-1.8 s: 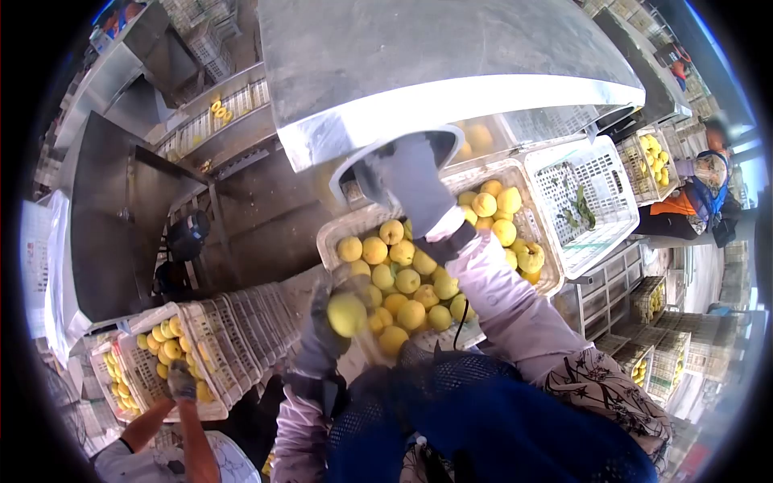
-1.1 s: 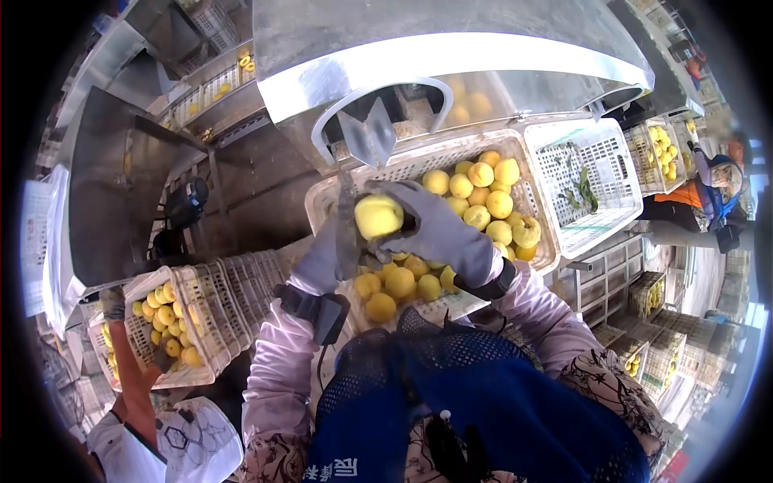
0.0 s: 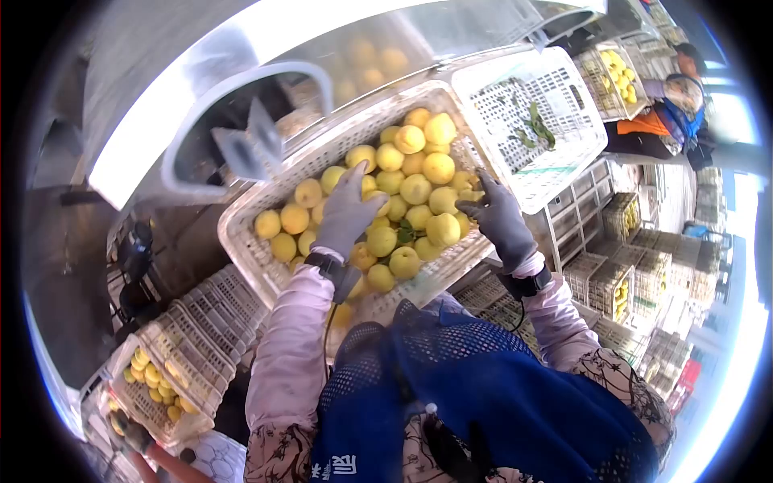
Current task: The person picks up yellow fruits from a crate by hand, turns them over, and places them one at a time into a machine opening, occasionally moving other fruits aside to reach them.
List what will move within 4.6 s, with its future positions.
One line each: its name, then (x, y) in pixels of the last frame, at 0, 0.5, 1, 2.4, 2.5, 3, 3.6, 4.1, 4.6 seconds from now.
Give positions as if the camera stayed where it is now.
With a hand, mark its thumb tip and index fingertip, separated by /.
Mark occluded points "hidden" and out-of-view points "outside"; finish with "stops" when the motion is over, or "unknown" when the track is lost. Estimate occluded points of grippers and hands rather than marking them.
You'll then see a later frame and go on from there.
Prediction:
yellow fruit: (440, 129) (444, 130) (463, 155) (255, 162) (244, 145) hidden hidden hidden hidden
yellow fruit: (409, 139) (409, 139) (390, 154) (239, 304) (244, 307) (247, 266) (265, 263) (257, 187) hidden
yellow fruit: (389, 157) (392, 175) (395, 193) (270, 338) (276, 340) (276, 319) (272, 323) (256, 292) (256, 294)
left hand: (384, 194)/(360, 160) (425, 150)/(411, 116) (402, 156)/(394, 142) (221, 318)/(235, 287) (225, 318)/(238, 285) (225, 290)/(255, 259) (242, 301)/(253, 255) (215, 255)/(254, 230) (249, 287)/(225, 249)
right hand: (455, 203)/(472, 169) (448, 135)/(433, 116) (477, 147)/(444, 148) (256, 178)/(255, 120) (240, 163)/(249, 105) (255, 311)/(231, 243) (287, 301)/(242, 215) (249, 223)/(247, 155) (217, 139)/(243, 99)

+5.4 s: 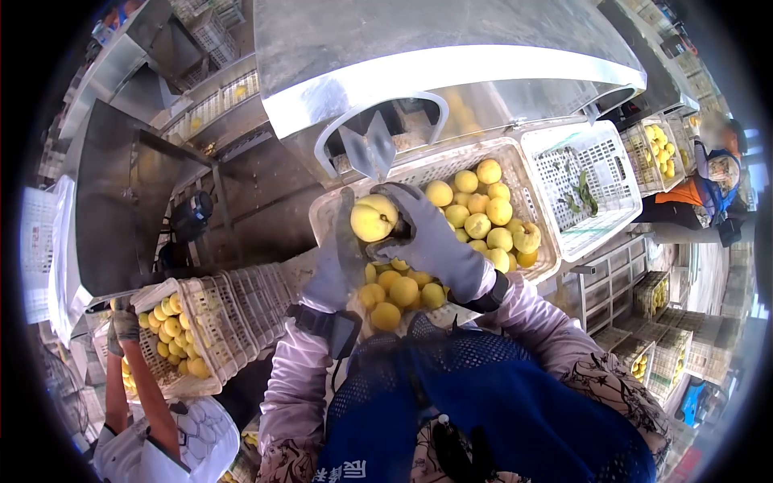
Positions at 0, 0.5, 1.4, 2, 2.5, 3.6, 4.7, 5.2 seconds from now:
yellow fruit: (373, 217) (364, 132) hidden hidden hidden hidden hidden hidden
yellow fruit: (525, 237) (525, 237) (525, 226) (533, 242) (514, 240) (373, 156) hidden hidden
yellow-green fruit: hidden hidden hidden hidden (479, 225) (329, 264) (384, 204) (358, 133)
yellow fruit: hidden hidden hidden hidden (468, 263) (334, 307) (373, 262) (339, 306)
left hand: (351, 201)/(379, 200) (332, 241)/(364, 246) (514, 270)/(512, 229) (506, 248)/(503, 236) (478, 245)/(483, 232) (314, 269)/(337, 256) (365, 220)/(363, 189) (341, 285)/(337, 256)
right hand: (376, 244)/(381, 187) (359, 141)/(376, 114) (526, 241)/(528, 217) (540, 252)/(528, 227) (510, 265)/(520, 205) (363, 178)/(392, 123) (384, 231)/(388, 163) (341, 136)/(372, 104)

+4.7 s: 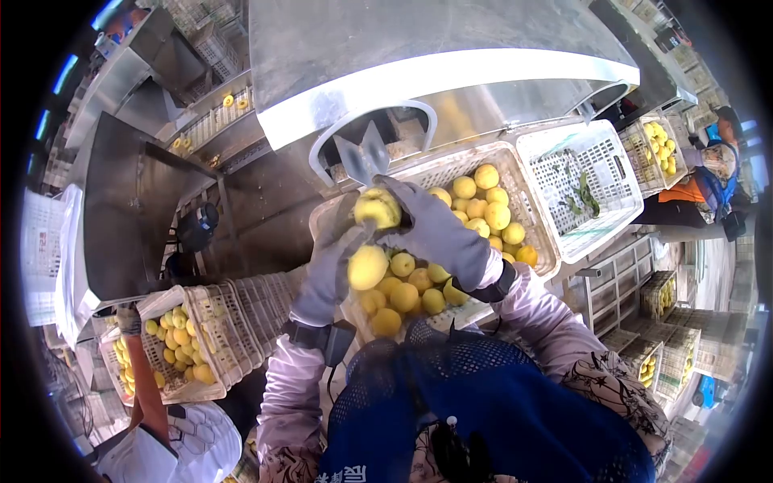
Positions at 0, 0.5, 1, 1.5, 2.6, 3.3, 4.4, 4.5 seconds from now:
yellow-green fruit: (377, 210) (351, 142) hidden hidden hidden hidden hidden hidden
yellow fruit: (367, 267) (337, 310) (359, 241) (383, 212) hidden hidden hidden hidden
orange-yellow fruit: (527, 256) (527, 256) (527, 256) (527, 256) (527, 256) (520, 252) (355, 133) hidden
yellow fruit: (498, 215) (498, 215) (498, 215) (498, 215) (498, 215) (438, 231) (302, 284) (303, 272)
yellow fruit: hidden hidden hidden hidden hidden (437, 267) (315, 324) (316, 314)
left hand: (359, 226)/(357, 197) (338, 290)/(335, 263) (343, 232)/(354, 208) (323, 198)/(360, 204) (504, 240)/(494, 201) (434, 236)/(442, 232) (289, 288)/(317, 281) (291, 279)/(317, 270)
right hand: (377, 236)/(379, 170) (335, 146)/(363, 114) (370, 268)/(366, 204) (380, 233)/(382, 179) (535, 259)/(550, 232) (519, 252)/(508, 240) (337, 144)/(365, 110) (335, 143)/(364, 112)

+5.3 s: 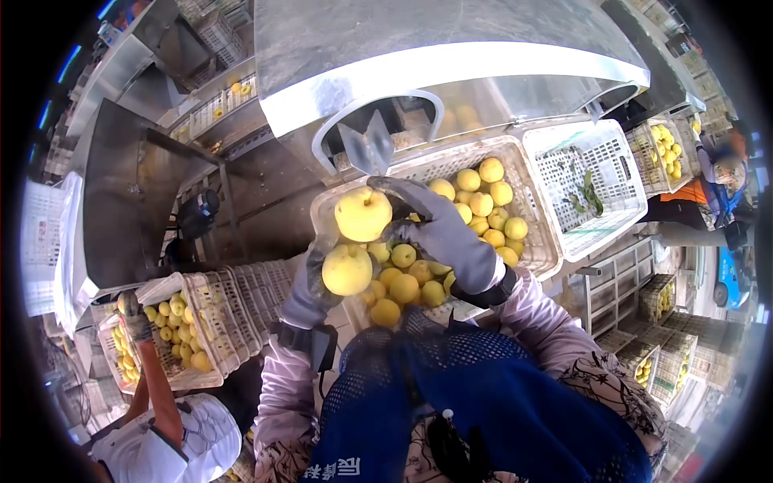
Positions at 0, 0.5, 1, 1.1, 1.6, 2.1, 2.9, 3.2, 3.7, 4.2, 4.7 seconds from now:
yellow fruit: (362, 214) (374, 162) hidden hidden hidden hidden hidden hidden hidden hidden hidden
yellow fruit: (347, 269) (363, 250) (338, 263) (339, 242) (388, 227) (379, 201) hidden hidden hidden hidden hidden
left hand: (335, 239)/(357, 218) (359, 219)/(358, 194) (346, 260)/(335, 224) (342, 241)/(336, 211) (390, 248)/(364, 189) (354, 224)/(343, 163) (386, 248)/(378, 216) (459, 233)/(449, 198) (490, 212)/(481, 186) (480, 254)/(479, 233) (486, 255)/(475, 235)
right hand: (384, 233)/(380, 179) (365, 185)/(383, 132) (352, 131)/(366, 113) (358, 164)/(369, 133) (391, 258)/(392, 185) (376, 234)/(383, 173) (399, 201)/(417, 156) (502, 220)/(513, 194) (487, 178)/(495, 156) (492, 184)/(491, 174) (477, 191)/(487, 178)

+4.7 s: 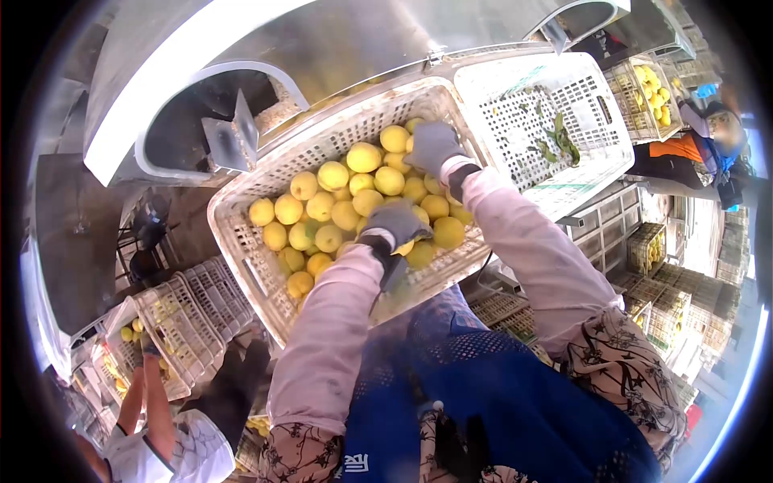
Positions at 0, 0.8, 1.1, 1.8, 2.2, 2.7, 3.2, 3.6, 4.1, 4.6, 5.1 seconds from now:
yellow fruit: (419, 140) (254, 289) (220, 169) hidden hidden hidden hidden hidden hidden hidden hidden
yellow fruit with leaf: hidden (209, 263) (192, 297) (209, 274) (216, 265) (208, 237) (225, 158) (210, 111) hidden hidden hidden
orange-yellow fruit: hidden (228, 319) (210, 345) (222, 324) (227, 323) (211, 305) (229, 268) (230, 307) (218, 252) (212, 212) (220, 122)
left hand: (423, 230)/(410, 204) (180, 275)/(214, 242) (171, 309)/(201, 277) (186, 283)/(215, 258) (206, 281)/(205, 231) (195, 268)/(186, 214) (221, 239)/(224, 200) (215, 272)/(229, 243) (193, 243)/(217, 217) (196, 252)/(171, 196) (244, 281)/(238, 251)
right hand: (405, 152)/(418, 133) (257, 328)/(237, 240) (207, 204)/(225, 125) (161, 182)/(193, 116) (228, 300)/(211, 221) (231, 266)/(200, 187) (216, 190)/(229, 123) (198, 140)/(206, 96) (232, 287)/(222, 205) (219, 246)/(215, 167) (206, 140)/(227, 90)

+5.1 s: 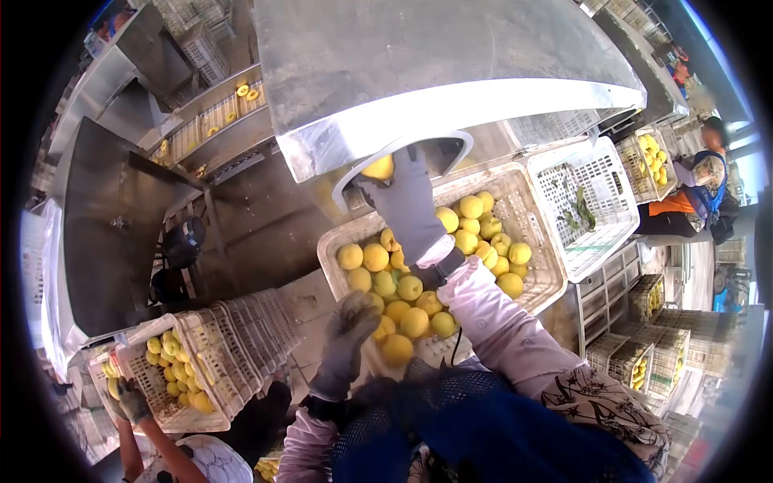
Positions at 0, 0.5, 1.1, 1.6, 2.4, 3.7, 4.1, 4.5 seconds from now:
yellow-green fruit: hidden hidden (489, 272) (477, 271) (375, 165) hidden hidden hidden
orange-yellow fruit: hidden hidden hidden (433, 287) (348, 323) (388, 190) (385, 184) (386, 241)
orange-yellow fruit: hidden hidden hidden (425, 334) (351, 370) (366, 290) (364, 327) (372, 303)
left hand: (370, 314)/(359, 286) (439, 325)/(434, 289) (433, 309)/(439, 293) (432, 298)/(434, 282) (346, 337)/(342, 300) (355, 247)/(353, 225) (361, 294)/(360, 270) (370, 254)/(378, 235)
right hand: (359, 177)/(391, 139) (469, 296)/(472, 267) (499, 272)/(480, 270) (478, 286)/(474, 240) (357, 180)/(391, 138) (378, 217)/(397, 163) (373, 205)/(400, 153) (413, 270)/(405, 189)

